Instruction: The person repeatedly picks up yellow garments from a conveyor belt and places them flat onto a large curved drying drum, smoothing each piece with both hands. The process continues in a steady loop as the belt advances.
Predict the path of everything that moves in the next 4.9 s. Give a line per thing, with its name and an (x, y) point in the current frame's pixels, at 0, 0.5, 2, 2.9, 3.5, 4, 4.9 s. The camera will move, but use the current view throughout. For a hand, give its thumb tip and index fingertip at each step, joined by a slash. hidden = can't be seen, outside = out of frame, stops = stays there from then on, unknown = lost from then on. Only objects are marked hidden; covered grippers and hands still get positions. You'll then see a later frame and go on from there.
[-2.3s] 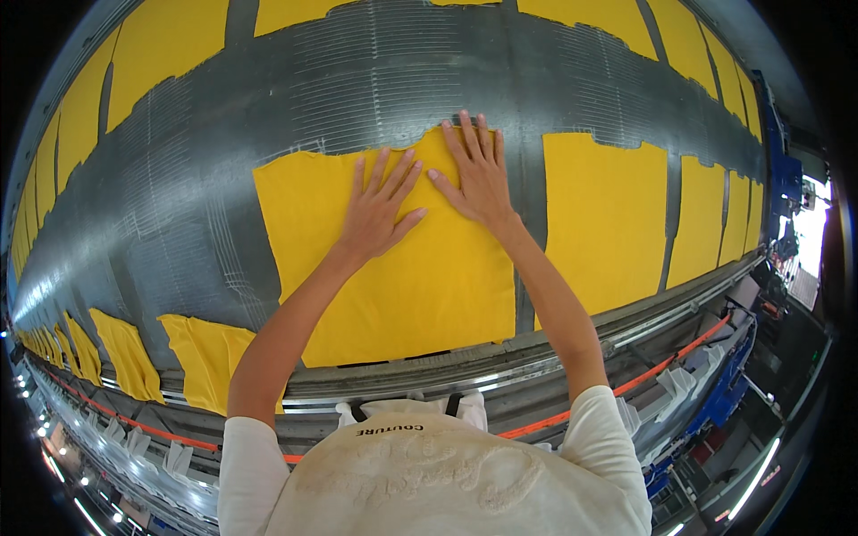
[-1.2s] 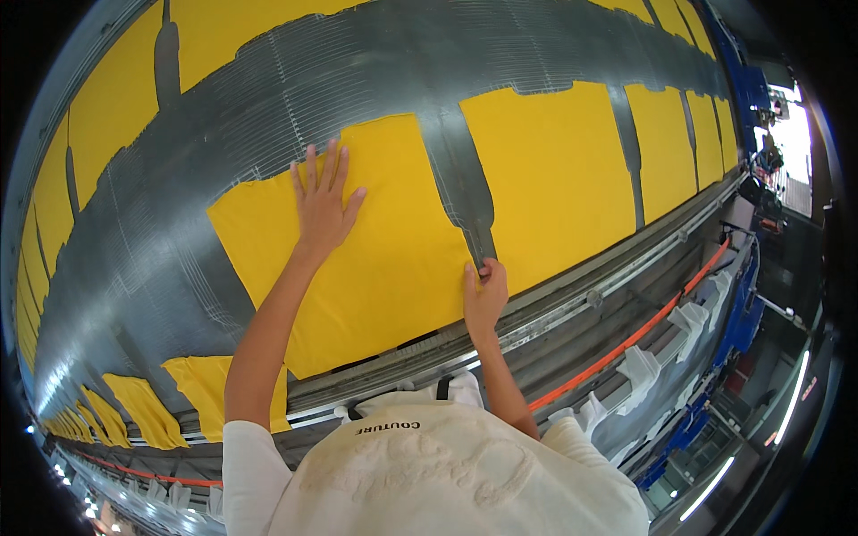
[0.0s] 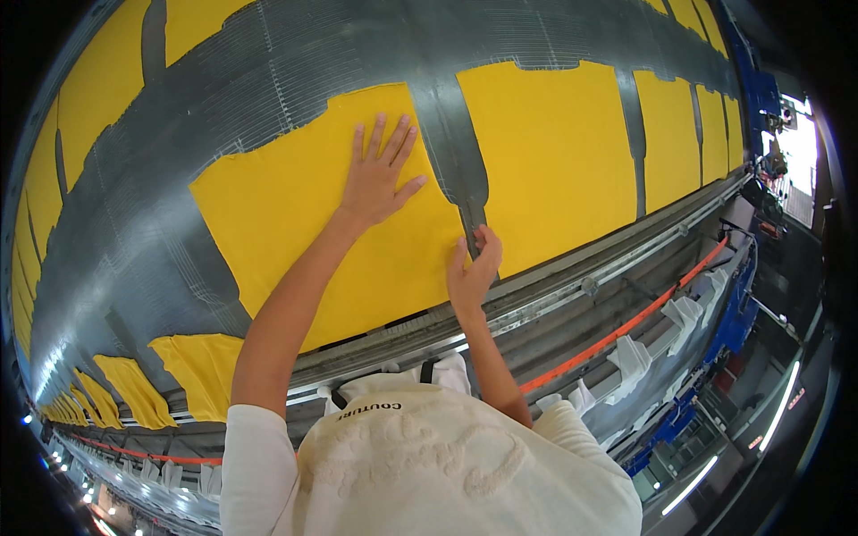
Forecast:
yellow garment panel: (201, 374) (201, 374) (201, 374) (213, 386) (217, 427) (195, 435) (78, 390)
left hand: (423, 181)/(411, 132) (435, 259)/(432, 212) (317, 308)/(281, 297) (269, 435)/(266, 423) (237, 414)/(236, 403) (221, 387)/(232, 390) (55, 369)/(62, 361)
right hand: (464, 240)/(479, 231) (471, 287)/(480, 289) (454, 264)/(460, 263) (256, 346)/(270, 332) (245, 383)/(244, 363) (203, 390)/(200, 362) (98, 303)/(107, 276)

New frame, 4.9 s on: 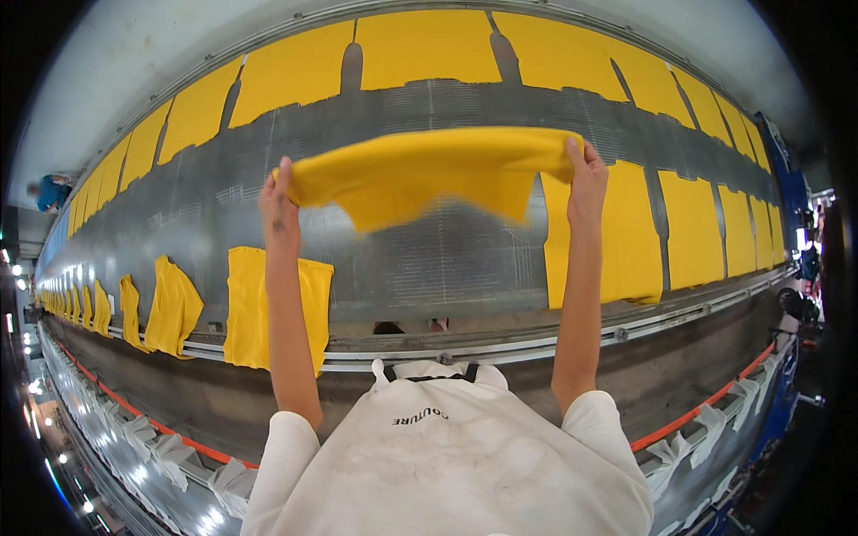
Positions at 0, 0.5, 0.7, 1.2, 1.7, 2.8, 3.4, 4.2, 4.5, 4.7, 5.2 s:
yellow garment panel: (432, 167) (429, 208) (429, 239) (431, 243) (435, 245) (430, 257) (437, 257) (428, 239) (426, 231) (421, 226) (422, 217)
left hand: (286, 162)/(293, 171) (336, 248)/(332, 232) (350, 284)/(345, 264) (355, 298)/(347, 278) (357, 302)/(351, 282) (357, 325)/(351, 307) (354, 330)/(351, 310) (395, 327)/(390, 323) (408, 266)/(399, 237) (404, 216)/(398, 188) (385, 168)/(382, 145)
right hand: (569, 141)/(563, 140) (546, 211)/(547, 212) (534, 251)/(533, 253) (540, 268)/(539, 270) (538, 273)/(537, 274) (541, 286)/(542, 286) (532, 295)/(535, 294) (477, 317)/(485, 320) (467, 291)/(471, 295) (465, 287)/(470, 290) (466, 281)/(468, 280)

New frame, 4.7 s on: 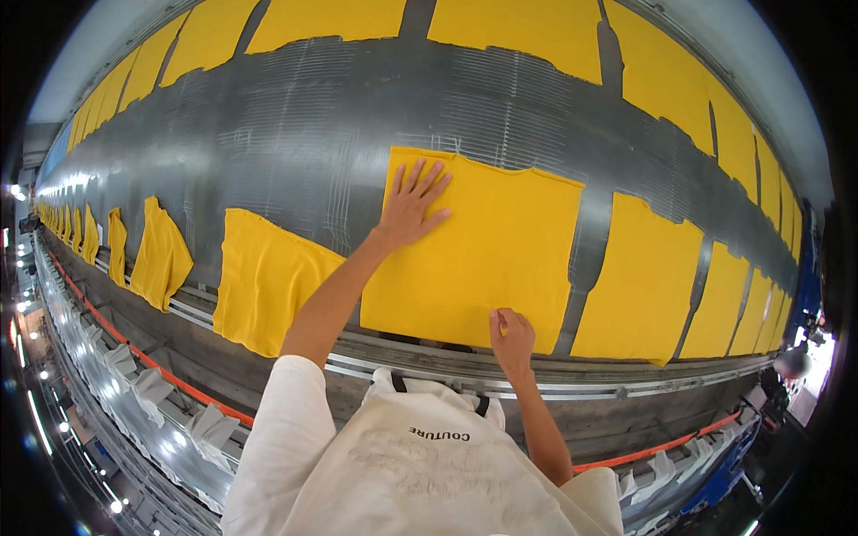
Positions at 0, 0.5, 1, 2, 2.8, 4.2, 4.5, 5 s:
left hand: (448, 213)/(449, 177) (438, 146)/(442, 116) (477, 214)/(487, 180) (485, 182)/(484, 147) (522, 201)/(514, 161) (542, 180)/(544, 145) (537, 180)/(541, 150) (485, 204)/(492, 172)
right hand: (495, 314)/(499, 318) (499, 308)/(501, 308) (479, 221)/(493, 188) (516, 173)/(520, 171) (576, 184)/(583, 180) (519, 231)/(542, 210) (539, 186)/(561, 168) (473, 261)/(494, 231)

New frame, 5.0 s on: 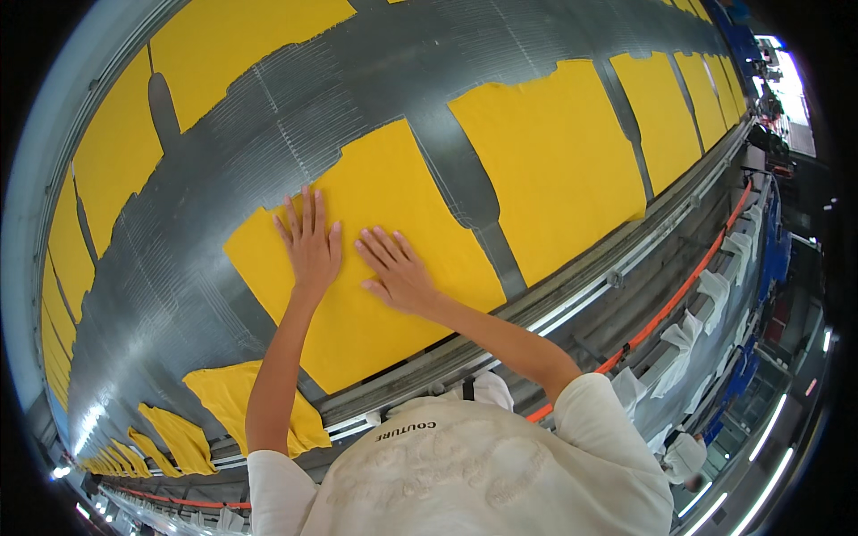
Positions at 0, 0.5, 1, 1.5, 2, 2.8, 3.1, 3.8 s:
right hand: (365, 282)/(362, 241) (390, 231)/(407, 190) (440, 203)/(444, 197) (445, 200)/(448, 197) (495, 276)/(506, 265) (482, 249)/(490, 243) (506, 296)/(515, 291) (521, 300)/(531, 285)

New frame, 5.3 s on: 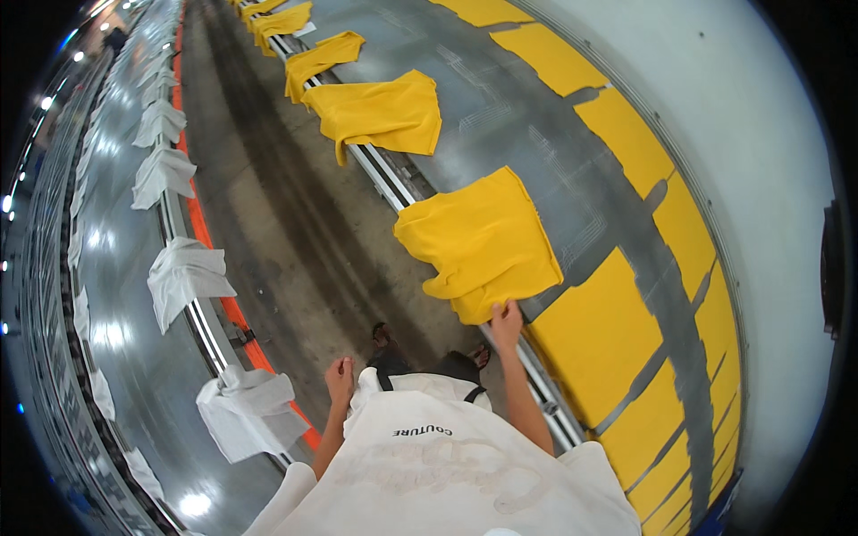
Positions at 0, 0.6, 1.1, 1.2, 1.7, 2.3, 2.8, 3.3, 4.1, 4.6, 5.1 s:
yellow garment panel: (483, 245) (478, 249) (501, 227) (514, 209) (583, 146) (526, 195) (523, 200) stops
left hand: (347, 358)/(350, 358) (399, 234)/(386, 229) (380, 188)/(392, 192) (394, 138)/(410, 149) (507, 76)/(507, 75) (441, 170)/(452, 159) (428, 182)/(440, 170) (426, 184)/(436, 172) (409, 192)/(420, 187) (406, 188)/(418, 182) (417, 184)/(417, 176)
right hand: (492, 301)/(497, 302) (522, 324)/(513, 319) (585, 334)/(588, 323) (615, 319)/(617, 311) (659, 231)/(653, 233) (561, 291)/(557, 298) (545, 305)/(540, 309) (539, 305)/(534, 309) (516, 314)/(516, 322) (518, 319)/(519, 324) (521, 328)/(525, 330)

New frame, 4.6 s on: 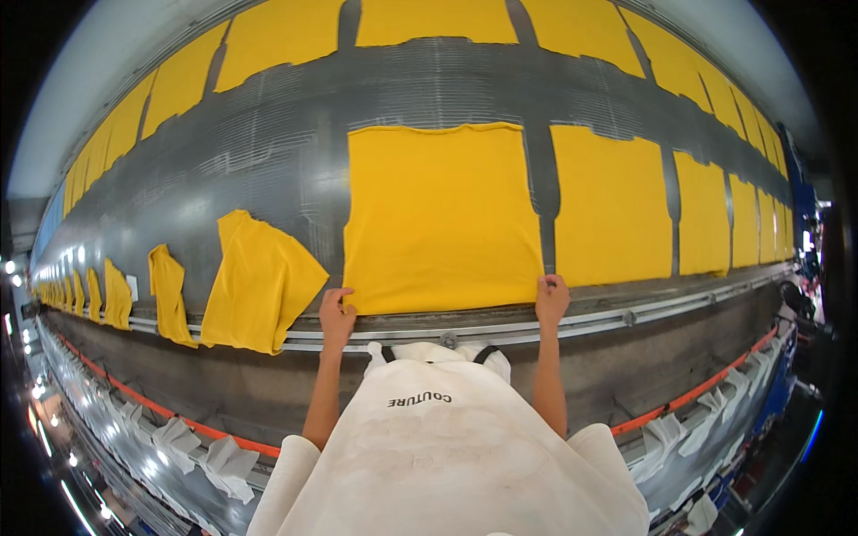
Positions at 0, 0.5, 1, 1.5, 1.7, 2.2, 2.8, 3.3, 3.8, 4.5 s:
left hand: (350, 306)/(350, 290) (350, 290)/(342, 285) (388, 268)/(369, 244) (438, 165)/(430, 138) (438, 161)/(430, 135) (440, 161)/(434, 133) (403, 155)/(395, 126) (406, 148)/(394, 119) (420, 164)/(416, 134) (416, 163)/(408, 132)
right hand: (541, 278)/(545, 280) (551, 282)/(555, 280) (522, 262)/(537, 249) (440, 164)/(439, 137) (440, 162)/(438, 135) (442, 154)/(439, 128) (456, 169)/(461, 143) (470, 166)/(475, 137) unknown

